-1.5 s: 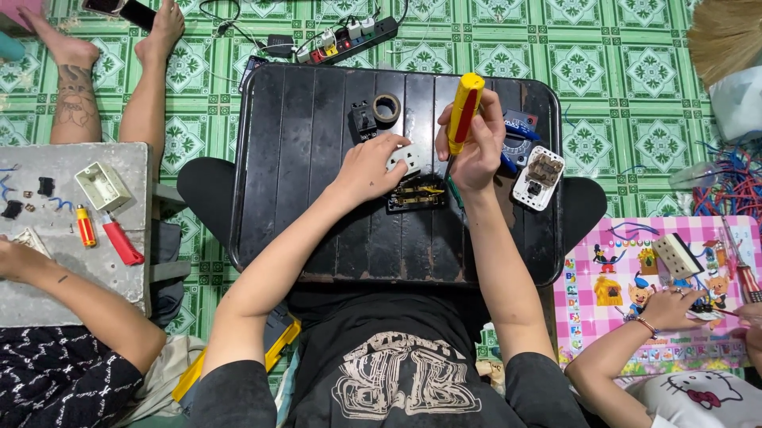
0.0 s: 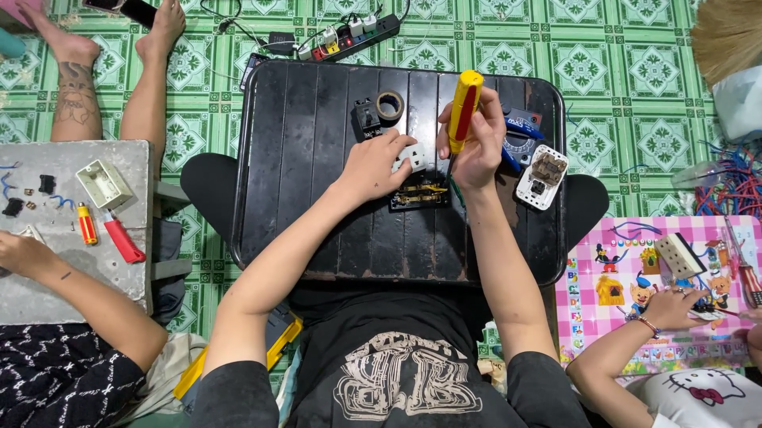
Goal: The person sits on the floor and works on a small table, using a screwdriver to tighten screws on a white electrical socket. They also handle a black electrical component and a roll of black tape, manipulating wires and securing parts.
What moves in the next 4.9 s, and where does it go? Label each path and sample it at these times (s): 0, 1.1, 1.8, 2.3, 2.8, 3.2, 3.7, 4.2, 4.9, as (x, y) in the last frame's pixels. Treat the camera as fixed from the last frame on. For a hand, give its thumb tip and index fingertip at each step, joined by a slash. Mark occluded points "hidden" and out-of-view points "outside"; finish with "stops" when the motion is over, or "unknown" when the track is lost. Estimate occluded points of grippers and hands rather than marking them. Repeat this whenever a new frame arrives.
yellow and red screwdriver: (462, 119) (469, 117) (468, 116) (472, 114) (471, 109) (473, 108) (478, 109) (477, 116) (452, 105)
left hand: (407, 160)/(413, 145) (408, 160)/(414, 145) (407, 159)/(413, 142) (409, 160)/(416, 142) (412, 158)/(417, 141) (422, 230)/(415, 175) (424, 209)/(419, 178) (422, 209)/(420, 184) (421, 215)/(419, 190)
right hand: (476, 115)/(462, 88) (485, 113)/(472, 86) (479, 111)/(467, 97) (483, 111)/(471, 96) (470, 107)/(478, 89) (473, 108)/(481, 89) (490, 104)/(466, 80) (497, 102)/(461, 88) (443, 103)/(449, 85)

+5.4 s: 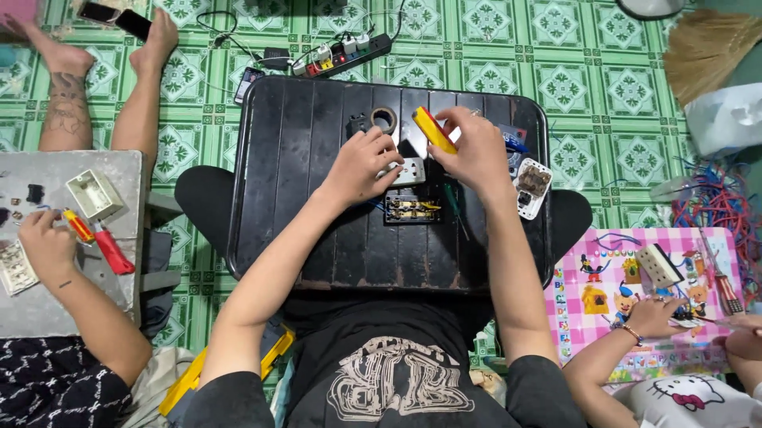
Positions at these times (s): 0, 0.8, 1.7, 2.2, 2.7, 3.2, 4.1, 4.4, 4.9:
yellow and red screwdriver: (437, 134) (426, 152) (428, 158) (428, 158) (428, 158) (428, 158) (441, 154) (489, 138) (492, 142)
black electrical component with wires: (412, 209) (412, 209) (412, 209) (417, 211) (423, 214) (413, 172) (392, 149) (396, 162) (407, 180)
left hand: (402, 167)/(397, 165) (399, 194)/(398, 175) (411, 200)/(407, 185) (412, 207)/(410, 201) (416, 209)/(412, 206) (397, 167)/(398, 165) (388, 155)/(400, 129) (402, 168)/(411, 140) (410, 191)/(421, 150)
right hand: (430, 147)/(434, 118) (430, 156)/(433, 152) (442, 147)/(440, 151) (437, 152)/(433, 156) (443, 150)/(440, 155) (437, 180)/(438, 157) (438, 166)/(441, 149) (483, 133)/(506, 101) (479, 150)/(551, 129)

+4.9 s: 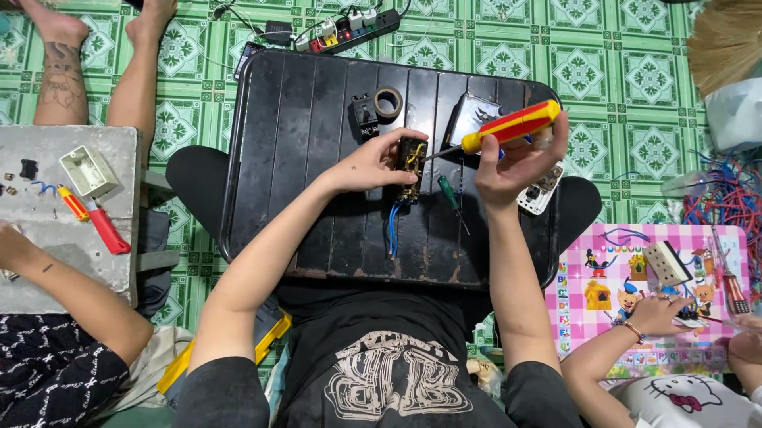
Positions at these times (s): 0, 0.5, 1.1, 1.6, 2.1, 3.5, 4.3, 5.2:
yellow and red screwdriver: (502, 130) (486, 145) (487, 140) (489, 141) (488, 143) (472, 128) (471, 118) (476, 120)
right hand: (488, 138)/(568, 117) (470, 151)/(540, 138) (478, 148)/(541, 127) (480, 148)/(546, 128) (477, 152)/(545, 131) (445, 147)/(523, 107) (429, 149)/(445, 119) (443, 139)/(474, 101)

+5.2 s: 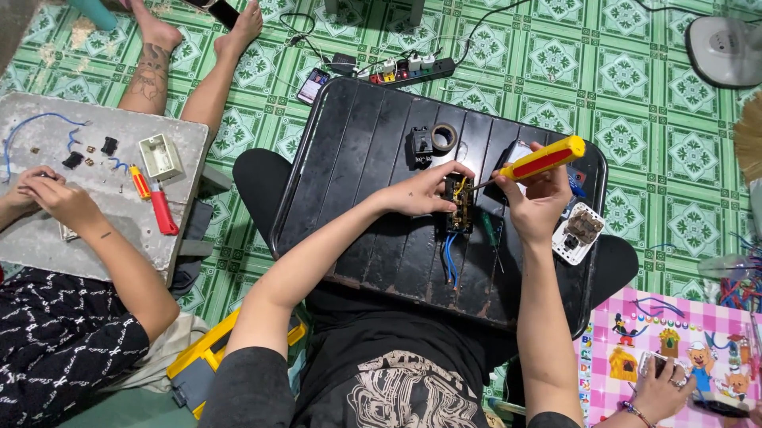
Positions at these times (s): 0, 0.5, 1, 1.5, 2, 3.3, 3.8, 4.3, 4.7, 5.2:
right hand: (496, 176)/(531, 146) (488, 177)/(516, 145) (480, 183)/(503, 149) (475, 183)/(489, 154) (480, 181)/(495, 152) (485, 181)/(500, 157) (487, 180)/(504, 152) (485, 180)/(498, 164) (496, 171)/(511, 150) (499, 169)/(510, 151)

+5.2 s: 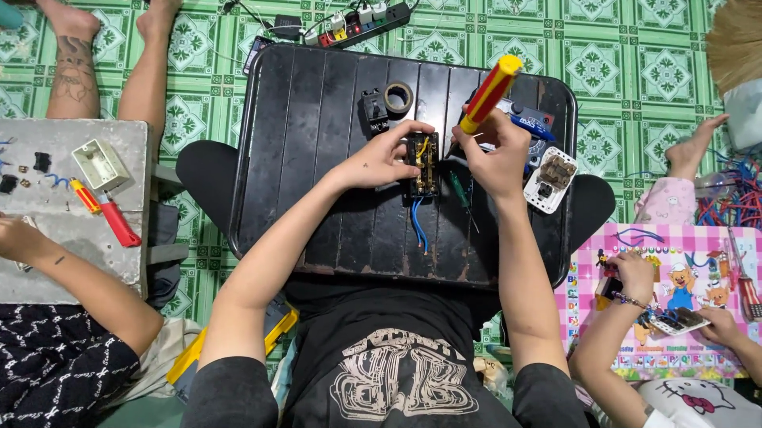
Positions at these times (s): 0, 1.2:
yellow and red screwdriver: (486, 100) (528, 91)
right hand: (458, 126)/(466, 104) (478, 121)/(491, 99)

